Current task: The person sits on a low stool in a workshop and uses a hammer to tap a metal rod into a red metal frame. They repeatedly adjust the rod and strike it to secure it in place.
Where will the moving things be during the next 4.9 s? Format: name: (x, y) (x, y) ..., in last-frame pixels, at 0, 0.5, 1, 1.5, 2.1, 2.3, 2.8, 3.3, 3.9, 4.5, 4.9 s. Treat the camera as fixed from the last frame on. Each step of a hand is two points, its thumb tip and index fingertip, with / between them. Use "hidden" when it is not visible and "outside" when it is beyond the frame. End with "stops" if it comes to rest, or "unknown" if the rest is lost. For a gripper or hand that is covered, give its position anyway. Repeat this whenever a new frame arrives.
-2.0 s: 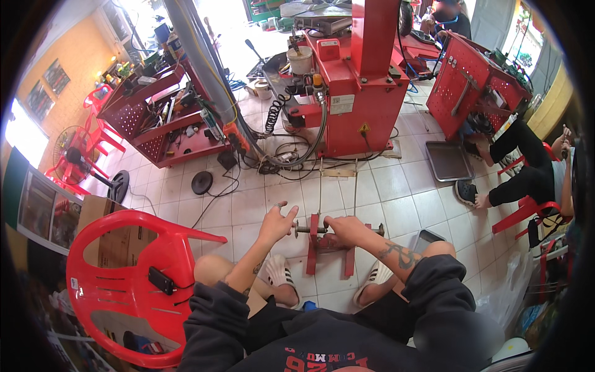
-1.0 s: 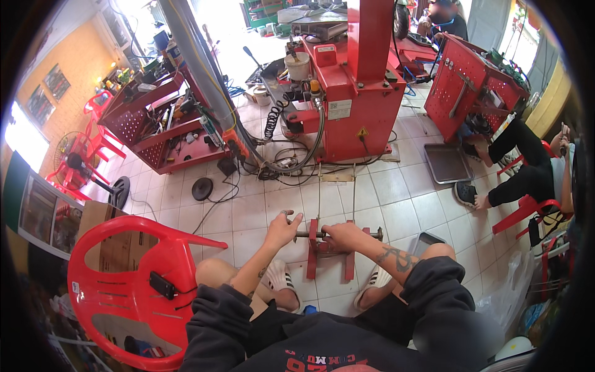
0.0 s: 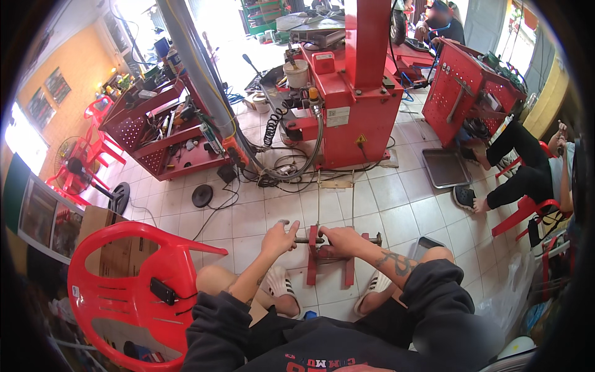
threaded metal rod with knob: (303, 240) (301, 241) (301, 240) (300, 240) (300, 241) (301, 241) (300, 241) (301, 239) (296, 239) (288, 236) (286, 236)
left hand: (299, 224)/(287, 224) (297, 225)/(285, 223) (294, 220)/(282, 219) (291, 219)/(280, 219) (295, 224)/(286, 231) (297, 225)/(289, 243) (292, 222)/(286, 245) (294, 224)/(289, 245) (289, 226)/(288, 235) (284, 228)/(285, 231) (284, 223)/(287, 230)
right hand: (325, 247)/(324, 235) (321, 247)/(322, 237) (322, 247)/(325, 238) (322, 246)/(322, 234) (317, 240)/(318, 238) (317, 240)/(318, 239) (318, 241)/(319, 237) (317, 238)/(320, 239) (308, 243)/(317, 242) stops

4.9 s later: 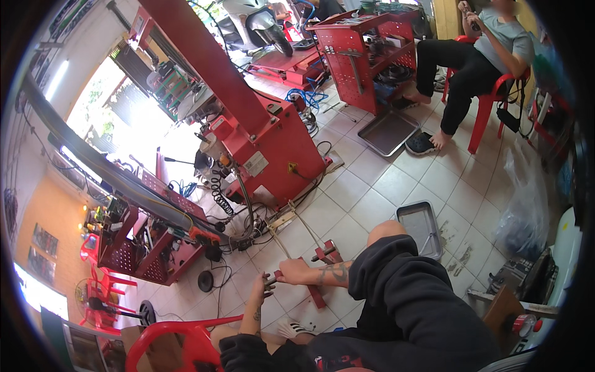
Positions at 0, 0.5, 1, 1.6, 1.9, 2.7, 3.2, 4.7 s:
left hand: (262, 273)/(270, 276) (260, 261)/(274, 266) (256, 263)/(271, 268) (264, 269)/(272, 279) (266, 270)/(273, 288) (267, 269)/(272, 282) (261, 266)/(263, 272) (262, 267)/(257, 270)
right hand: (278, 281)/(286, 273) (281, 280)/(294, 273) (282, 280)/(296, 275) (283, 280)/(296, 275) (283, 282)/(299, 278) (283, 280)/(298, 274) (281, 280)/(295, 274) (282, 280)/(292, 272)

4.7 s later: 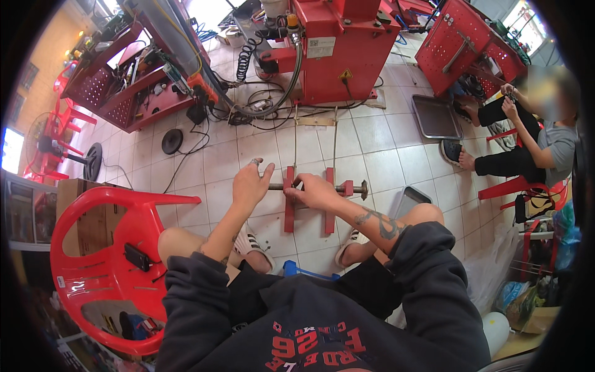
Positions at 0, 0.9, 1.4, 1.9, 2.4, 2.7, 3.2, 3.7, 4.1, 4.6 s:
left hand: (271, 164)/(258, 162) (266, 171)/(256, 194) (263, 164)/(258, 191) (258, 164)/(251, 188) (265, 169)/(258, 191) (263, 167)/(259, 190) (266, 169)/(266, 172) (263, 159)/(267, 177) (254, 154)/(270, 160) (262, 172)/(262, 194)

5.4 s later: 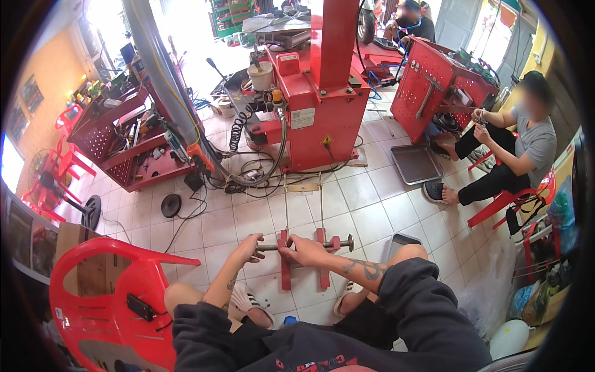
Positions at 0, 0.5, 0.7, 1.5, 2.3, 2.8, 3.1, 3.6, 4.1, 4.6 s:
left hand: (260, 235)/(263, 243) (259, 237)/(262, 240) (259, 234)/(260, 247) (264, 234)/(264, 238) (266, 237)/(261, 237) (265, 235)/(261, 243) (264, 233)/(265, 239) (249, 223)/(258, 233) (262, 238)/(260, 241) (254, 230)/(257, 246)

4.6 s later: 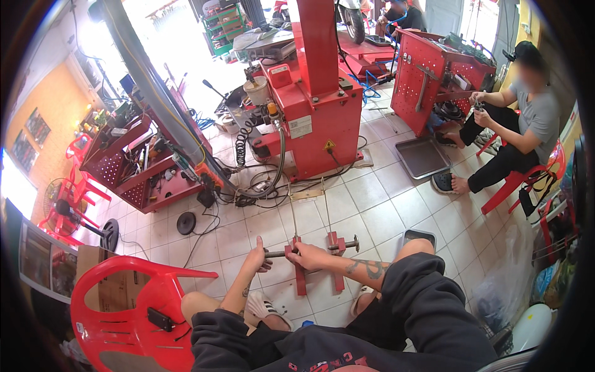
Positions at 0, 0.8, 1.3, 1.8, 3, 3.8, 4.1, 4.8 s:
left hand: (263, 239)/(268, 254) (262, 240)/(266, 260) (259, 251)/(259, 251) (262, 248)/(267, 249) (262, 229)/(269, 237) (263, 237)/(272, 243) (270, 245)/(272, 248) (257, 219)/(264, 227)

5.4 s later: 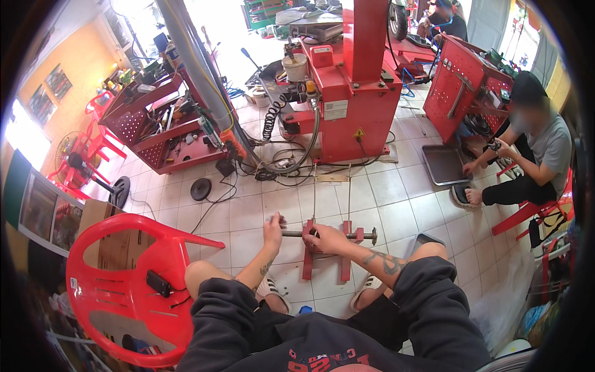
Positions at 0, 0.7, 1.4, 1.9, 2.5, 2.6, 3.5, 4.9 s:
left hand: (275, 212)/(283, 218) (280, 209)/(281, 214) (278, 192)/(284, 196) (287, 222)/(284, 220) (288, 224)/(285, 234) (289, 225)/(284, 237) (289, 222)/(288, 226) (312, 238)/(307, 233)
right hand: (306, 238)/(313, 235) (309, 237)/(315, 235) (307, 238)/(315, 236) (307, 237)/(314, 234) (308, 237)/(314, 235) (307, 237)/(315, 235) (307, 238)/(315, 235) (355, 249)/(356, 230)

